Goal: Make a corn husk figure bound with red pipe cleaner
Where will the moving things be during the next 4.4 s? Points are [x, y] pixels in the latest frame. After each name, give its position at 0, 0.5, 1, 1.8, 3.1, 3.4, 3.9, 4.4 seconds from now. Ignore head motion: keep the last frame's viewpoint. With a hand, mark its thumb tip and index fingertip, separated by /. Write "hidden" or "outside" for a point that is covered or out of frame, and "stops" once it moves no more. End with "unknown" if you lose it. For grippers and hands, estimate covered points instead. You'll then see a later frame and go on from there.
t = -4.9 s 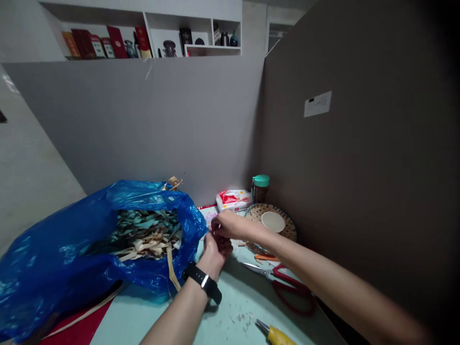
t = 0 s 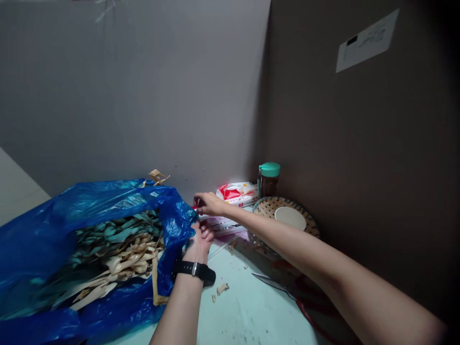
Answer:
left hand: [202, 217]/[202, 218] [207, 221]/[201, 222] [209, 224]/[203, 219] [207, 220]/[201, 223] [197, 214]/[203, 214] [199, 216]/[204, 216] [203, 218]/[201, 219] [204, 220]/[200, 221]
right hand: [201, 210]/[196, 209] [205, 219]/[197, 214] [206, 216]/[205, 213] [211, 219]/[210, 220] [215, 218]/[212, 221] [216, 218]/[213, 219] [219, 219]/[217, 221] unknown

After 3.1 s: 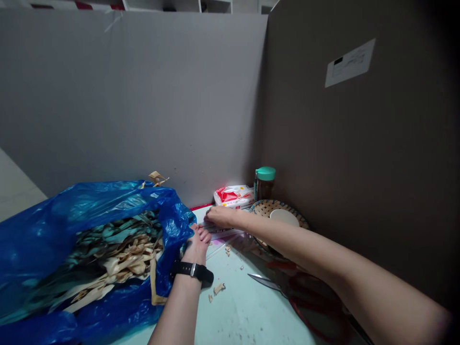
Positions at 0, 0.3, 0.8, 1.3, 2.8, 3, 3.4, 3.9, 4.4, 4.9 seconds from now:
white paper cup: [284, 218] [284, 218] [284, 218] [284, 218] [280, 220] [281, 211] [259, 277] [266, 310] [286, 325] [276, 283]
left hand: [196, 216]/[200, 215] [197, 217]/[202, 217] [201, 220]/[199, 221] [202, 221]/[198, 223] [213, 220]/[211, 211] [214, 216]/[212, 208] [252, 219]/[257, 223] [276, 262]/[283, 270] [282, 290]/[295, 294] [283, 311]/[313, 316]

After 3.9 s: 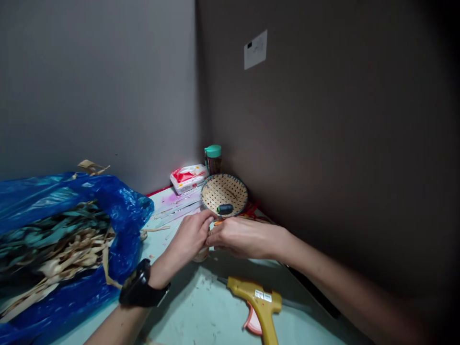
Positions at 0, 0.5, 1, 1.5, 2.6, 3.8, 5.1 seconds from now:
white paper cup: [202, 252] [215, 258] [213, 234] [215, 234] [217, 241] stops
left hand: [213, 220]/[220, 225] [217, 238]/[228, 238] [215, 249]/[236, 247] [221, 252]/[232, 255] [181, 217]/[190, 223] [163, 211]/[166, 210] [173, 215]/[174, 208]
right hand: [223, 243]/[212, 253] [245, 203]/[229, 198] [216, 195]/[204, 194] [197, 196]/[192, 200] [178, 209]/[178, 212] [206, 214]/[204, 219] [213, 193]/[212, 196]

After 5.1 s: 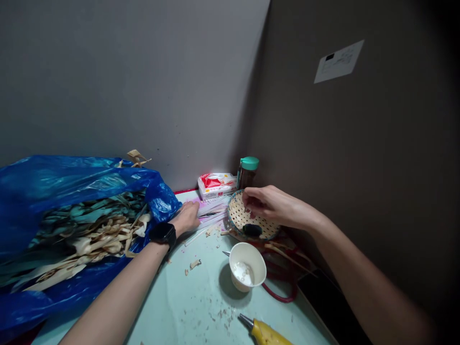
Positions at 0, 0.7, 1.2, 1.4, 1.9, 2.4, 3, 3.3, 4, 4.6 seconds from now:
bundle of translucent glue sticks with a dark pen: [212, 213] [215, 211] [215, 213] [216, 214] [214, 205] [201, 196] [198, 214] [200, 213] [195, 209] [194, 210]
right hand: [252, 209]/[250, 212] [252, 202]/[248, 204] [259, 205]/[258, 210] [260, 202]/[259, 206] [264, 198]/[261, 203] [235, 195]/[229, 199] [190, 224]/[184, 213] [185, 214]/[184, 212] [209, 193]/[203, 201] [214, 190]/[214, 198]

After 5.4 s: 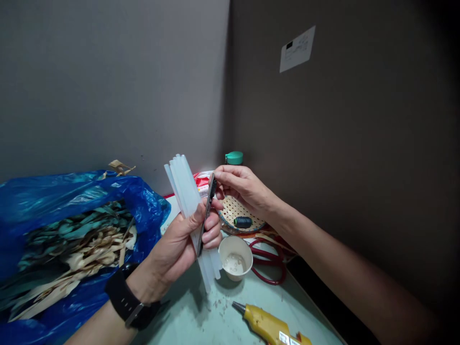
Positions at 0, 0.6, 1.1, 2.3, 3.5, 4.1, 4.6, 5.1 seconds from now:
bundle of translucent glue sticks with a dark pen: [194, 217] [200, 217] [183, 211] [167, 218] [168, 222] stops
left hand: [212, 204]/[219, 210] [222, 212]/[224, 213] [208, 199]/[208, 209] [184, 211]/[175, 216] [185, 217]/[177, 220] stops
right hand: [213, 174]/[216, 186] [216, 167]/[209, 186] [217, 173]/[210, 181] [203, 220]/[199, 222] [202, 222]/[198, 221] [212, 215]/[206, 215] [233, 249]/[230, 259] [228, 245]/[223, 253]

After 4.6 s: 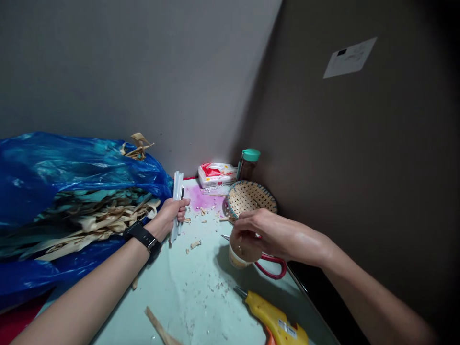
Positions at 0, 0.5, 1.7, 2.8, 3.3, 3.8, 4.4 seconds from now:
white paper cup: [244, 252] [244, 252] [244, 252] [224, 246] [181, 235] [182, 234] [182, 228]
bundle of translucent glue sticks with a dark pen: [177, 203] [176, 205] [211, 235] [197, 239] [152, 237] [153, 239] [153, 233]
left hand: [194, 201]/[184, 204] [192, 202]/[184, 204] [237, 234]/[226, 231] [222, 238]/[210, 235] [179, 227]/[164, 228] [180, 225]/[167, 227] [179, 223]/[166, 223]

